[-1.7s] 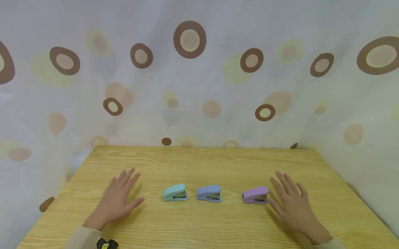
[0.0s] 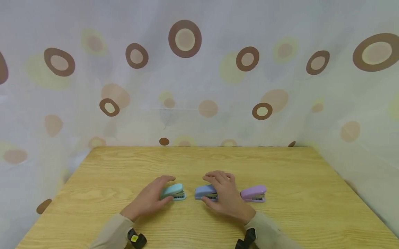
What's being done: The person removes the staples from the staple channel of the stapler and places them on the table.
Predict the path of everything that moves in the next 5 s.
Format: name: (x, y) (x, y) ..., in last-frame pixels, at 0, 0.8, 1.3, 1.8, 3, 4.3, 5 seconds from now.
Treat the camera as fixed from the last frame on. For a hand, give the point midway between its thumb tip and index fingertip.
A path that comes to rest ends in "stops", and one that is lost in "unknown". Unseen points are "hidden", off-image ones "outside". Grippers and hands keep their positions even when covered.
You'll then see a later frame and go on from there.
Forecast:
mint green stapler: (173, 192) (173, 192) (174, 192) (174, 192) (168, 195) (164, 195) (174, 196)
left hand: (180, 185) (182, 186) (181, 187) (181, 188) (169, 188) (169, 188) (179, 193)
right hand: (206, 186) (187, 187) (189, 192) stops

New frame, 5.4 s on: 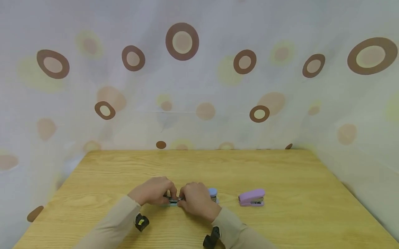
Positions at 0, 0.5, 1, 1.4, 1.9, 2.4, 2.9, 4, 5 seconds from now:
left hand: (178, 199) (178, 198) (178, 197) (178, 197) (177, 196) (175, 193) (170, 193) stops

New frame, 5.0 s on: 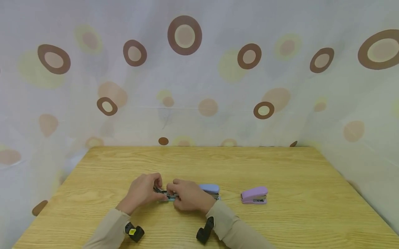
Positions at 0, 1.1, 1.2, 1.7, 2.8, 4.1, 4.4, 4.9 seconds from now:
mint green stapler: (168, 196) (169, 194) (168, 194) (168, 194) (164, 195) (144, 195) stops
strip of silver staples: hidden hidden hidden (176, 192) hidden (204, 229) stops
left hand: (170, 190) (170, 191) (170, 191) (170, 191) (171, 191) (184, 179) (198, 182) (218, 188)
right hand: (180, 194) (182, 190) (181, 189) (180, 189) (200, 219) (221, 195) (220, 192) (217, 195)

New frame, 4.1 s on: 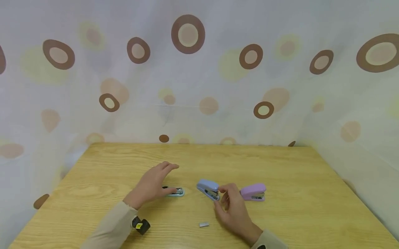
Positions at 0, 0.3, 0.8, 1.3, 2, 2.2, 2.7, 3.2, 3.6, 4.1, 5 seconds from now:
blue stapler: (208, 190) (208, 189) (211, 189) (213, 188) (209, 187) (207, 187) (204, 190) (201, 189) (198, 191) (197, 191) (200, 193)
left hand: (184, 176) (199, 179) (218, 185) (218, 185) (216, 181) (213, 179) (203, 180) (199, 182) (193, 183) (197, 183) (203, 189)
right hand: (221, 192) (220, 190) (216, 192) (217, 192) (218, 191) (217, 190) (217, 191) (216, 191) (216, 190) (216, 192) (212, 190)

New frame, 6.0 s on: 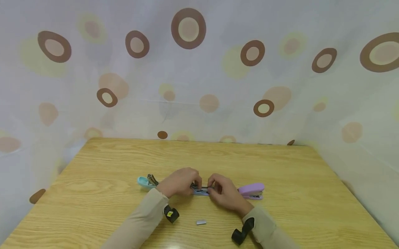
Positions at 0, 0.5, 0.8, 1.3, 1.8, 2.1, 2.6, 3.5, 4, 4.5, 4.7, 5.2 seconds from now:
blue stapler: (199, 191) (199, 191) (200, 190) (201, 190) (186, 185) stops
purple stapler: (252, 191) (252, 191) (252, 191) (252, 191) (252, 191) (252, 191) (252, 191) (257, 190) (258, 191) (254, 189) (249, 191) (244, 192)
strip of silver staples: (206, 187) (207, 187) (207, 197) (206, 214) (210, 218) stops
left hand: (200, 187) (200, 187) (200, 188) (202, 187) (211, 176) (221, 175) (240, 176) (262, 188) (264, 188) (258, 183) (251, 182) (242, 184)
right hand: (212, 185) (216, 185) (212, 201) (211, 213) (211, 215) (221, 206) (261, 184) (258, 187) (257, 190) stops

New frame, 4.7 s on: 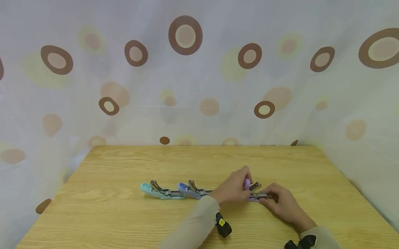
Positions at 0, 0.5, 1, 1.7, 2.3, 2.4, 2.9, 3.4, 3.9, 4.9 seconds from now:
left hand: (254, 184) (245, 186) (249, 186) (254, 193) (252, 193) stops

